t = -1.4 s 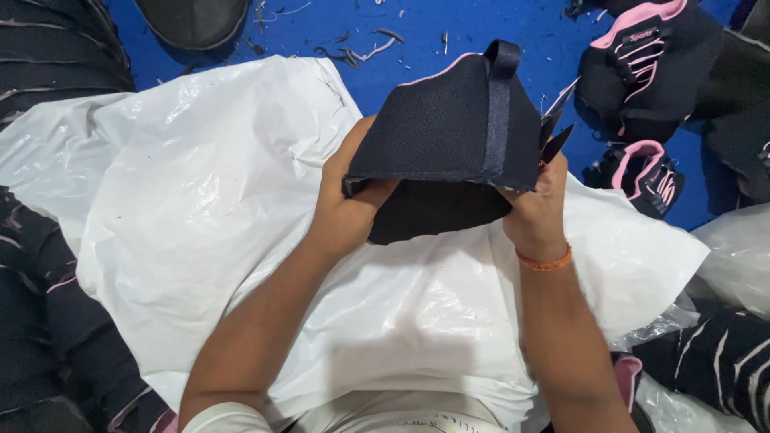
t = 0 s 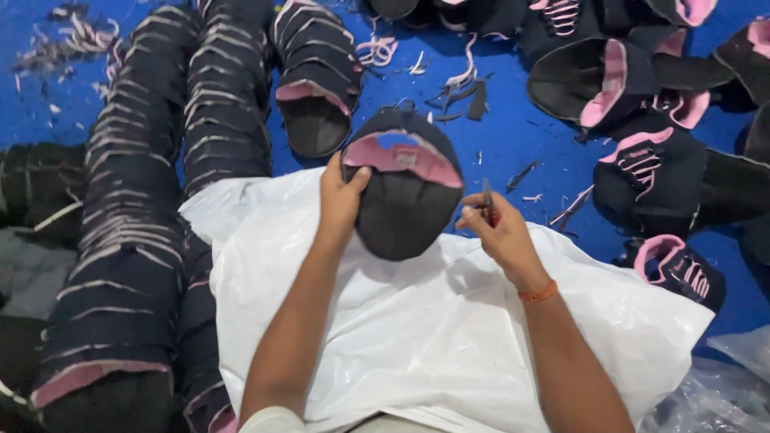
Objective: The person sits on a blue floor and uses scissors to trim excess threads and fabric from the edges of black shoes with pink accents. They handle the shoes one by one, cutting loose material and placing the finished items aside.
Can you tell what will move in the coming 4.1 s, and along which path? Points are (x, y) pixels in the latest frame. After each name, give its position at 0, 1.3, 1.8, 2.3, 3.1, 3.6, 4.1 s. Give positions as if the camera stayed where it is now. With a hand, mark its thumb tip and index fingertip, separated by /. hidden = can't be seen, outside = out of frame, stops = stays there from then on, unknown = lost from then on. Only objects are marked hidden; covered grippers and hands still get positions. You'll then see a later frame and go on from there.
black shoe upper with pink lining: (399, 186) (311, 109) (313, 131) (332, 127) stops
small thread scissors: (488, 207) (462, 211) (457, 214) (512, 220) (566, 194) (618, 206) (570, 181)
black shoe upper with pink lining: hidden hidden outside outside (474, 33) (469, 165) (428, 179)
black shoe upper with pink lining: hidden hidden (500, 10) (500, 10) (509, 76) (535, 171) (526, 137)
left hand: (364, 167)/(356, 144) (328, 111)/(300, 95) (346, 153)/(330, 126) (519, 32)/(538, 0) (520, 82)/(534, 45) (523, 196)/(568, 165) (447, 214)/(452, 194)
right hand: (466, 209)/(466, 205) (445, 217)/(449, 208) (463, 223)/(463, 215) (505, 217)/(493, 217) (553, 192)/(535, 193) (599, 198)/(587, 193) (550, 178)/(545, 178)

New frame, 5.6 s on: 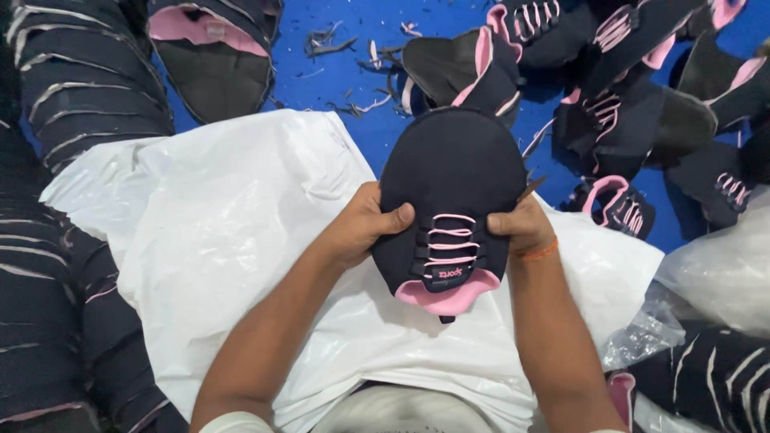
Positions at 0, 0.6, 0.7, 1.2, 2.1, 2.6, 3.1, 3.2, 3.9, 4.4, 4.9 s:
small thread scissors: (529, 190) (528, 189) (529, 186) (536, 182) (465, 180) (424, 178) (420, 182) (420, 182) (425, 184) (436, 183) (425, 193)
black shoe upper with pink lining: (448, 210) (452, 213) (452, 211) (457, 208) (434, 111) (438, 108) (437, 113) (437, 115) (445, 124) (451, 116) (445, 116)
left hand: (409, 210)/(431, 201) (417, 216)/(438, 206) (416, 216)/(437, 203) (420, 214)/(438, 199) (387, 179)/(381, 139) (394, 176)/(388, 141) (394, 182)/(391, 149) (394, 183)/(391, 150) (396, 187)/(384, 149) (395, 187)/(393, 152) (394, 191)/(403, 174)
right hand: (487, 226)/(465, 160) (490, 222)/(473, 169) (492, 220)/(475, 168) (495, 217)/(480, 155) (533, 165)/(521, 143) (422, 192)/(437, 168) (418, 198)/(429, 172) (420, 199)/(429, 172) (422, 198)/(438, 175) (432, 195)/(448, 182) (419, 207)/(443, 185)

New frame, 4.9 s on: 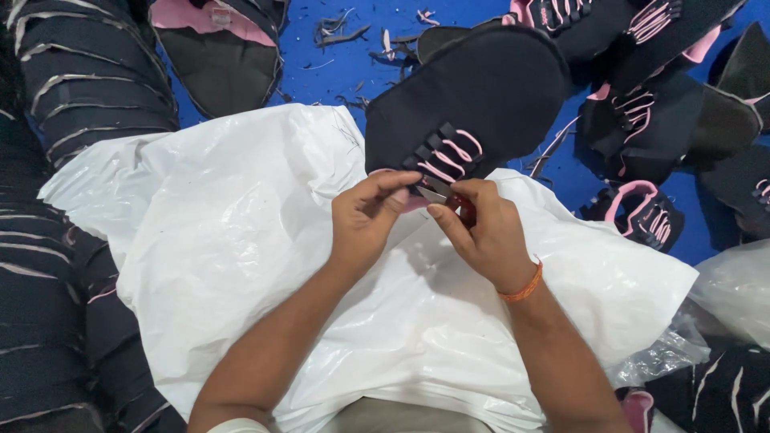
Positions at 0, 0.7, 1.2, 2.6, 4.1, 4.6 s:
small thread scissors: (438, 196) (432, 201) (428, 196) (526, 151) (610, 151) (606, 144)
black shoe upper with pink lining: (463, 118) (462, 123) (465, 130) (444, 157) (472, 192) (479, 189)
left hand: (406, 194)/(416, 176) (405, 191)/(398, 192) (406, 189)/(400, 192) (405, 208)/(428, 181) (398, 204)/(414, 172) (399, 205)/(414, 176)
right hand: (431, 211)/(458, 189) (422, 216)/(443, 194) (429, 209)/(443, 197) (509, 156)/(506, 163) (623, 174)/(557, 167) (627, 173)/(554, 165)

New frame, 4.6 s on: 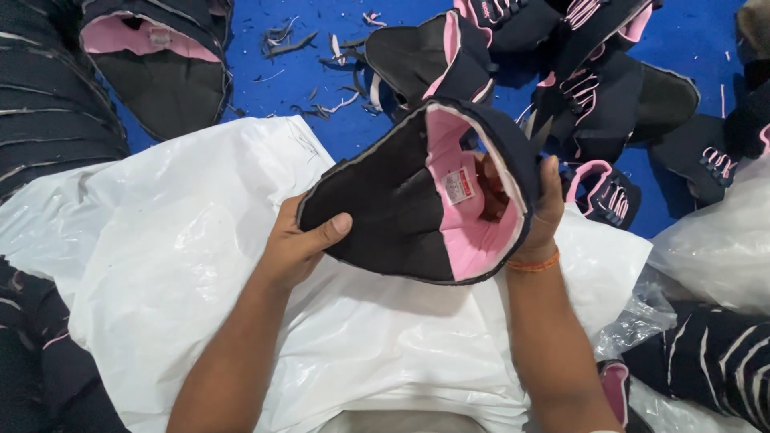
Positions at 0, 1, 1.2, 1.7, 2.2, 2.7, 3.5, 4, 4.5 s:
small thread scissors: (538, 135) (554, 146) (544, 140) (453, 154) (370, 223) (384, 177) (379, 184) (392, 177) (377, 189)
black shoe upper with pink lining: (423, 192) (424, 201) (422, 204) (392, 235) (353, 191) (360, 193) (361, 192) (362, 192) (361, 199)
left hand: (343, 219)/(359, 187) (352, 223)/(362, 198) (313, 242)/(345, 164) (376, 229)/(387, 192) (335, 181)/(333, 158) (346, 178)/(345, 148) (346, 182)/(343, 147) (349, 186)/(347, 151) (341, 184)/(344, 152)
right hand: (560, 160)/(493, 159) (561, 168)/(505, 144) (546, 162)/(486, 142) (442, 172)/(435, 175) (380, 231)/(380, 213) (377, 195)/(394, 174) (377, 201)/(391, 176) (386, 186)/(399, 172) (375, 209)/(393, 185)

